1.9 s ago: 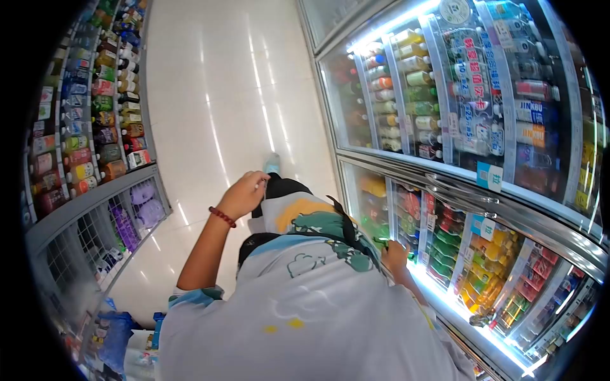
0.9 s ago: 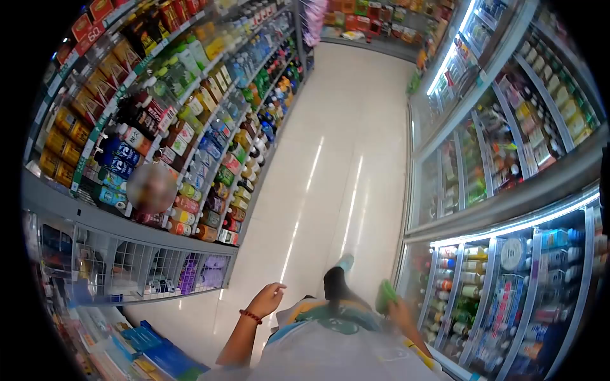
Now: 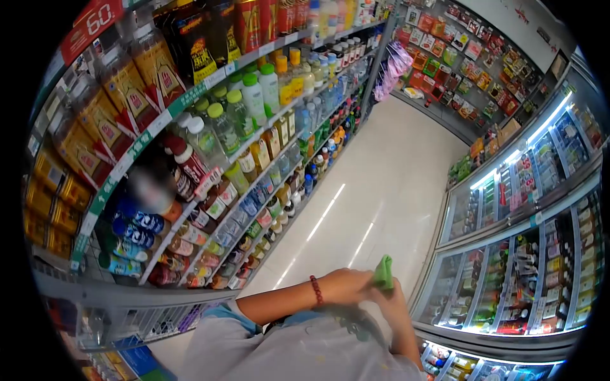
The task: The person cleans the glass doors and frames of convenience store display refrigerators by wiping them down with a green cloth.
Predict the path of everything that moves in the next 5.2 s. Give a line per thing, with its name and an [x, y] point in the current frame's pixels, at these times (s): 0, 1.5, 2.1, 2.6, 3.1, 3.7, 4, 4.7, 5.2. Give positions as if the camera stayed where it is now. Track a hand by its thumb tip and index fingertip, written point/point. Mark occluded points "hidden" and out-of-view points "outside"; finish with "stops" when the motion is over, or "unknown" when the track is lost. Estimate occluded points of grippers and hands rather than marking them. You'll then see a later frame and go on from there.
green and gray cleaning cloth: [382, 273] [356, 161] [347, 166] [364, 164] [400, 206] [442, 266] [473, 288] [469, 327] [474, 322]
left hand: [369, 294]/[369, 281] [362, 167]/[351, 162] [340, 172]/[335, 173] [352, 162]/[347, 164] [387, 194]/[385, 197] [433, 256]/[430, 251] [477, 279]/[473, 277] [476, 324]/[472, 325] [481, 312]/[474, 314]
right hand: [373, 289]/[381, 277] [364, 162]/[357, 160] [352, 156]/[349, 156] [378, 154]/[374, 159] [415, 210]/[409, 211] [456, 270]/[451, 270] [480, 294]/[473, 290] [469, 336]/[464, 333] [478, 333]/[470, 330]

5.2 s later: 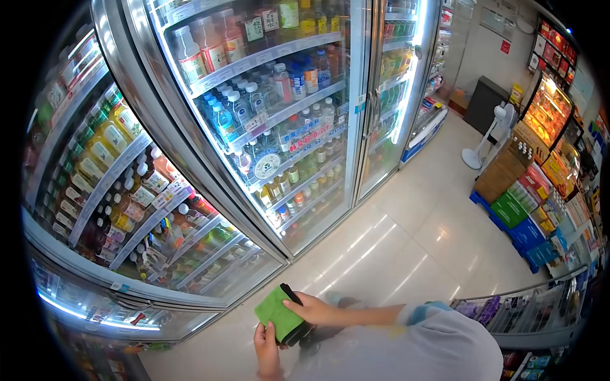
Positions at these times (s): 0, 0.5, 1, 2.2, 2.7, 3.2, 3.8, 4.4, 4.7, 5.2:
green and gray cleaning cloth: [281, 313] [282, 312] [280, 313] [279, 317] [280, 320] [288, 322] [340, 231] [348, 57] outside outside
left hand: [269, 322]/[275, 321] [269, 326]/[270, 319] [267, 326]/[268, 320] [266, 326]/[267, 318] [265, 326]/[268, 315] [268, 317]/[273, 311] [264, 251]/[261, 254] [197, 135]/[204, 109] [182, 125]/[197, 95] [184, 126]/[196, 96]
right hand: [285, 301]/[283, 299] [284, 301]/[284, 302] [282, 301]/[280, 299] [282, 304]/[280, 302] [282, 310]/[279, 308] [288, 319]/[279, 315] [352, 216]/[342, 217] [356, 63]/[357, 62] outside outside

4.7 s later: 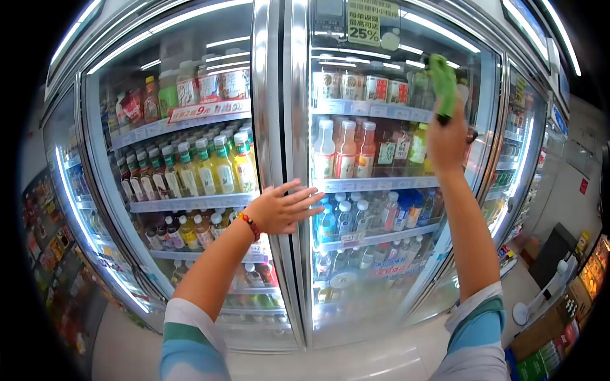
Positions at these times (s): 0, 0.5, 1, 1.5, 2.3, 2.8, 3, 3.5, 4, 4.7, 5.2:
green and gray cleaning cloth: [442, 86] [357, 75] [357, 78] [357, 78] [351, 51] [335, 42] [334, 63] [341, 74] [354, 57] [368, 75] [370, 83]
left hand: [296, 222]/[323, 207] [298, 224]/[321, 207] [298, 228]/[320, 206] [298, 226]/[319, 207] [298, 226]/[319, 206] [296, 227]/[321, 205] [296, 222]/[317, 209] [326, 205]/[347, 191] [334, 195]/[363, 177] stops
right hand: [437, 109]/[445, 86] [346, 105]/[346, 65] [348, 105]/[347, 68] [348, 106]/[346, 68] [334, 76]/[336, 39] [311, 69]/[315, 37] [318, 92]/[318, 62] [336, 103]/[327, 81] [336, 82]/[338, 55] [345, 101]/[354, 64] [347, 105]/[357, 75]

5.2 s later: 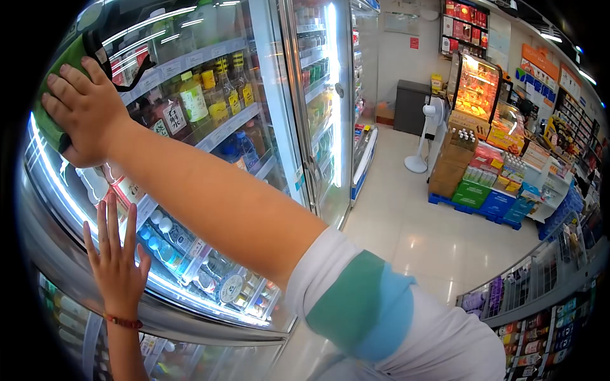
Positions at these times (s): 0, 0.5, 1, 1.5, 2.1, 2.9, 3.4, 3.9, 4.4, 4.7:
green and gray cleaning cloth: [69, 90] [68, 93] [79, 114] [103, 146] [162, 184] [250, 276] [205, 291] [272, 254] [304, 173] [285, 185]
right hand: [60, 144]/[50, 99] [64, 149]/[51, 106] [78, 165]/[61, 126] [107, 193]/[90, 154] [167, 217]/[150, 190] [240, 298]/[245, 273] [206, 318]/[193, 299] [274, 269]/[267, 259] [295, 170]/[302, 166] [273, 193]/[279, 179]

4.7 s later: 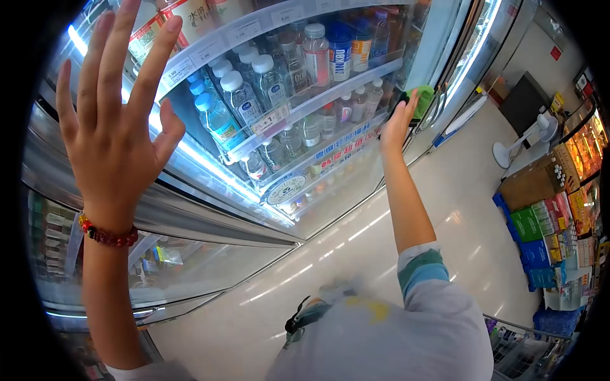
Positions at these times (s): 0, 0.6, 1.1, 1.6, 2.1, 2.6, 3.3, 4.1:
green and gray cleaning cloth: [419, 101] [281, 208] [390, 281] [380, 320] [416, 294] [432, 298] [446, 296] [436, 294]
left hand: [141, 96]/[172, 36] [185, 117]/[163, 24] [191, 175]/[218, 125] [369, 335]/[379, 305] [389, 301]/[389, 296] [421, 305]/[419, 279] [437, 285]/[444, 277] [425, 294]/[426, 285]
right hand: [401, 102]/[413, 90] [291, 228]/[279, 223] [408, 263]/[405, 260] [396, 305]/[394, 301] [446, 273]/[433, 273] [454, 276]/[432, 284] [474, 283]/[459, 275] [463, 277]/[447, 277]

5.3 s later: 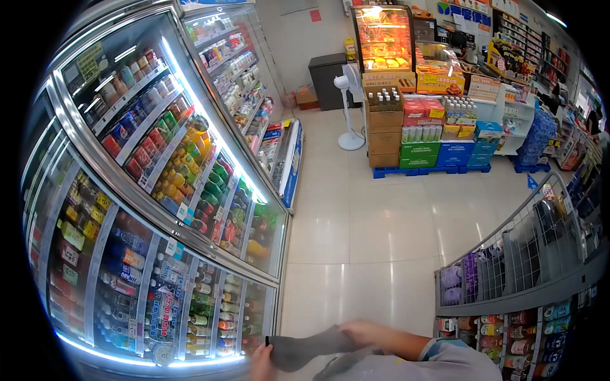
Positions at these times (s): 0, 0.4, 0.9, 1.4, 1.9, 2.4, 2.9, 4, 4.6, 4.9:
green and gray cleaning cloth: [307, 348] [357, 322] outside outside outside outside outside outside outside outside
left hand: [268, 344]/[272, 339] [285, 338]/[290, 330] outside outside outside outside outside outside outside outside
right hand: [336, 329]/[333, 332] [415, 306]/[404, 307] outside outside outside outside outside outside outside outside

